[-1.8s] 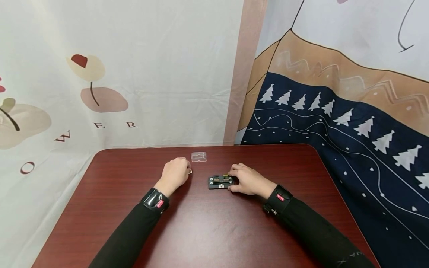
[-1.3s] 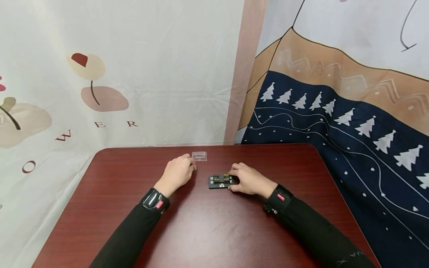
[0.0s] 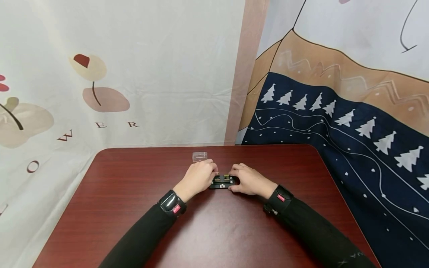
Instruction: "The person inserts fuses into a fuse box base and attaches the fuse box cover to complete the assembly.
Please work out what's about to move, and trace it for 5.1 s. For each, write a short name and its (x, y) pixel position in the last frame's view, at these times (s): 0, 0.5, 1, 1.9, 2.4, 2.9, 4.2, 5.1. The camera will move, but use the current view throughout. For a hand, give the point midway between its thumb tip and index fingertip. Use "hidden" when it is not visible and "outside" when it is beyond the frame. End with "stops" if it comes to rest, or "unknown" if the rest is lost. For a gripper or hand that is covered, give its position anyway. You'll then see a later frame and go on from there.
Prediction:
left hand: (218, 174) (218, 175) (219, 176) (218, 176) (219, 176) (218, 175) (211, 168) (199, 155)

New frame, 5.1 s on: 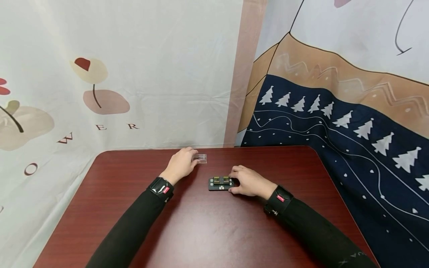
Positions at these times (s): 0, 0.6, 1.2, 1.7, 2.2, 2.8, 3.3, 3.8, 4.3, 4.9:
clear plastic fuse box cover: (200, 159) (200, 159) (204, 160) (212, 164) (219, 170) (222, 177) stops
left hand: (199, 158) (197, 158) (202, 160) (208, 164) (215, 171) (219, 177) (219, 179) stops

